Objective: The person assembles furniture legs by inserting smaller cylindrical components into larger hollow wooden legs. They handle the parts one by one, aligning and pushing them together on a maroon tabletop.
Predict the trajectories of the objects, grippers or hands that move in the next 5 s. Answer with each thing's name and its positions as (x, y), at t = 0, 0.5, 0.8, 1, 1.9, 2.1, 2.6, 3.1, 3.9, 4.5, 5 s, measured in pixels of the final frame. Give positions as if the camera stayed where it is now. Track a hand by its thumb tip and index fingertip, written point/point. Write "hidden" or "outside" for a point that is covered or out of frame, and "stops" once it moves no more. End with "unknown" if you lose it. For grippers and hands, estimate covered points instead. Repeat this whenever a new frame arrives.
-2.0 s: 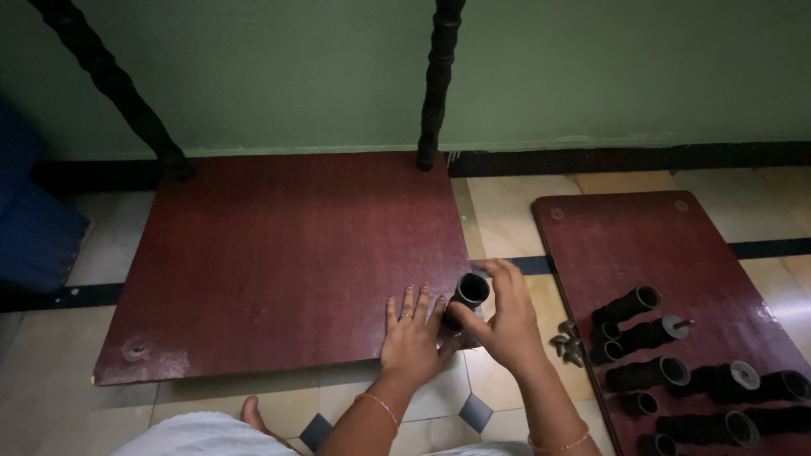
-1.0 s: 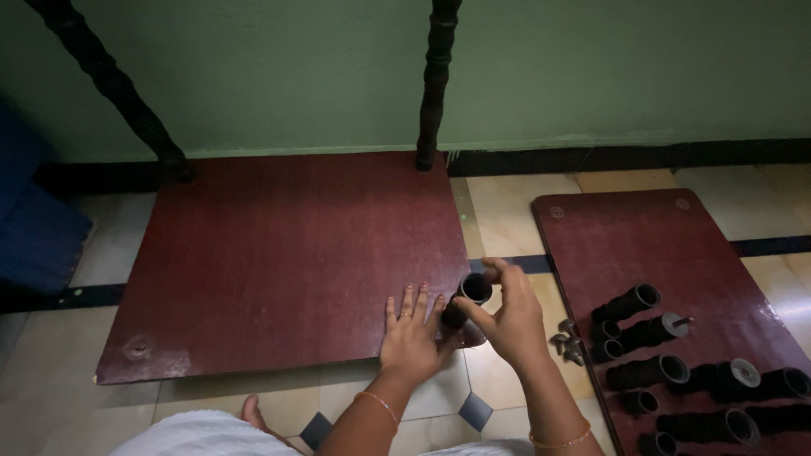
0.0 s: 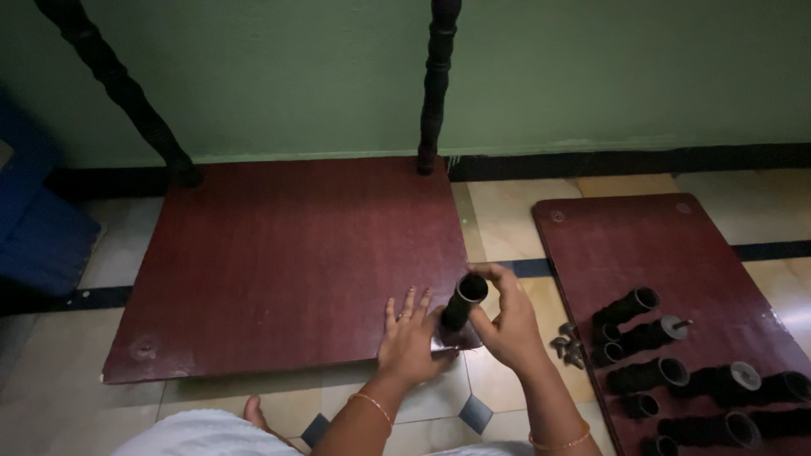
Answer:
right hand: (467, 301)/(481, 263) (463, 306)/(488, 261) (460, 303)/(492, 257) (457, 305)/(494, 255) (455, 307)/(478, 268) (462, 307)/(475, 273) (463, 308)/(477, 263) (456, 302)/(487, 260) (457, 301)/(484, 260) (451, 305)/(482, 261) (448, 307)/(479, 261)

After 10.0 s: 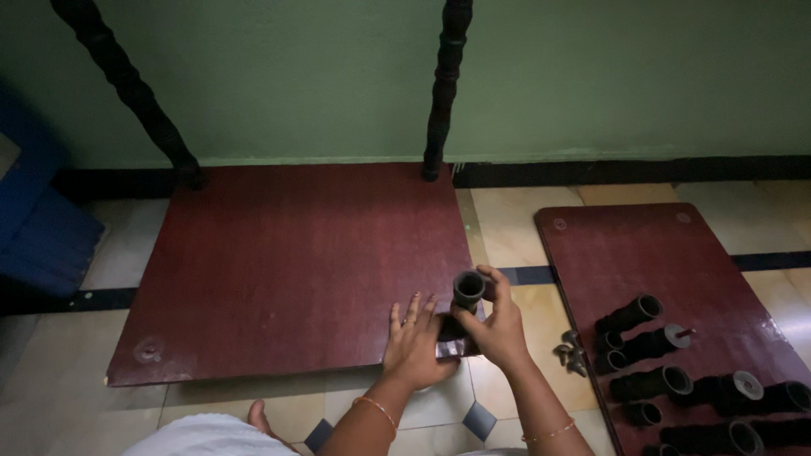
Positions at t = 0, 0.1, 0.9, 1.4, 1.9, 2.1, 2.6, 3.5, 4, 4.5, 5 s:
short black hollow leg segment: (464, 298) (464, 299) (457, 296) (463, 305) (464, 303) (470, 301) (474, 300) (517, 288) (626, 308) (612, 322) (606, 320)
right hand: (454, 309)/(481, 267) (456, 311)/(478, 267) (450, 312)/(480, 265) (443, 314)/(473, 270) (454, 316)/(469, 271) (457, 306)/(480, 271) (455, 306)/(488, 263) (510, 289)/(546, 257) (625, 302)/(670, 289) (606, 312)/(640, 299) (607, 314)/(619, 308)

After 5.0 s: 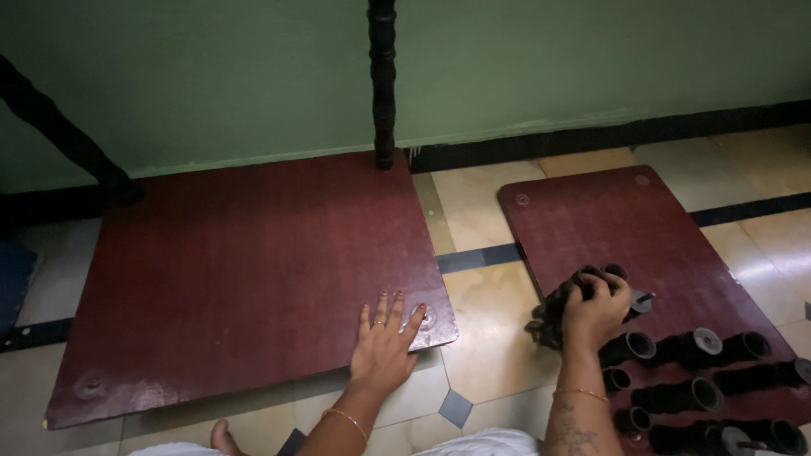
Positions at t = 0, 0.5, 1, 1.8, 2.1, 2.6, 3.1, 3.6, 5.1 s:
maroon tabletop with legs: (256, 281) (256, 281) (250, 286) (211, 287) (225, 286) (222, 289) (196, 289) (190, 291) (246, 308)
long black turned leg: (383, 76) (383, 76) (383, 76) (383, 76) (383, 76) (376, 65) (382, 65) (396, 74) (440, 110)
left hand: (416, 356)/(422, 304) (418, 357)/(418, 302) (342, 381)/(339, 339) (318, 371)/(327, 331) (321, 362)/(339, 323) (328, 362)/(336, 323) (331, 349)/(349, 325) (339, 333)/(330, 346) (314, 361)/(328, 344)
right hand: (574, 285)/(584, 278) (555, 266)/(572, 255) (438, 316)/(449, 284) (366, 78)/(383, 17) (353, 4)/outside outside outside (372, 8)/outside (422, 119)/(453, 20)

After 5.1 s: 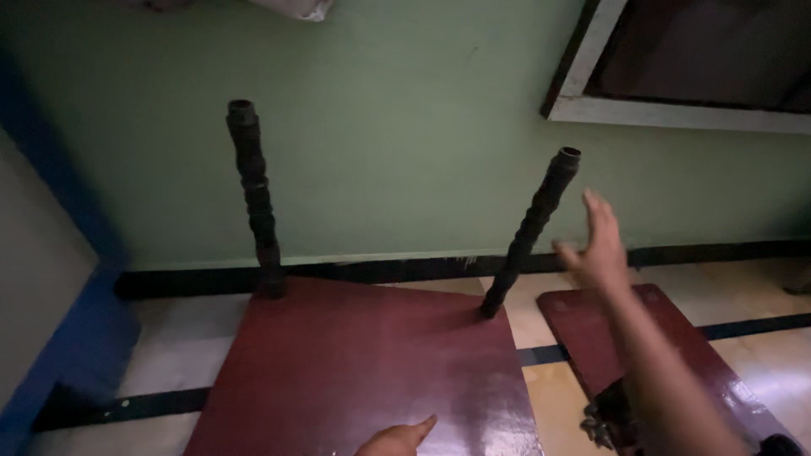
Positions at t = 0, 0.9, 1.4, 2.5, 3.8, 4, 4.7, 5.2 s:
maroon tabletop with legs: (370, 383) (397, 382) (396, 385) (393, 373) stops
left hand: (417, 440)/(421, 426) (432, 446)/(443, 418) (540, 304)/(523, 269) (576, 152)/(577, 146) (599, 157)/(566, 151) (604, 163)/(572, 152) (597, 168)/(566, 149) (598, 169)/(576, 158)
right hand: (554, 243)/(587, 188) (516, 388)/(527, 386) (506, 388)/(521, 390) (513, 388)/(522, 386) stops

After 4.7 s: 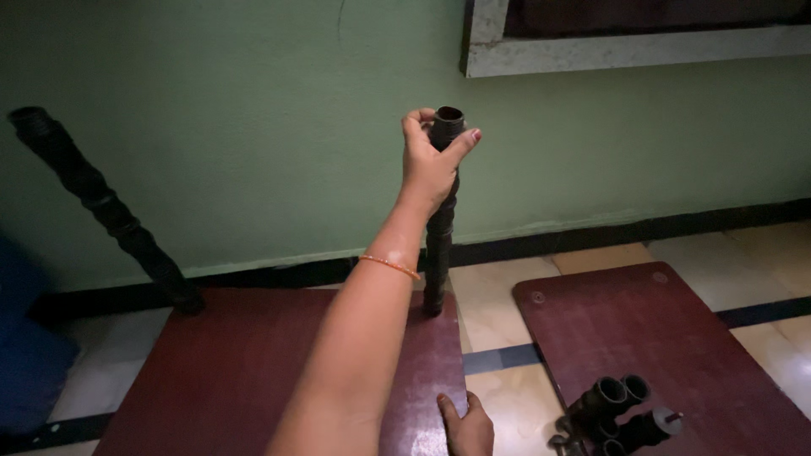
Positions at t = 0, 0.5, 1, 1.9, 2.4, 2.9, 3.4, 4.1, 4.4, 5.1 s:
left hand: (477, 133)/(442, 112) (477, 134)/(457, 122) (444, 116)/(455, 114) (433, 114)/(452, 111) (433, 115)/(451, 114) (431, 113)/(449, 116) (454, 121)/(441, 110) (452, 122)/(442, 110) (435, 120)/(452, 116) (452, 119)/(447, 111)

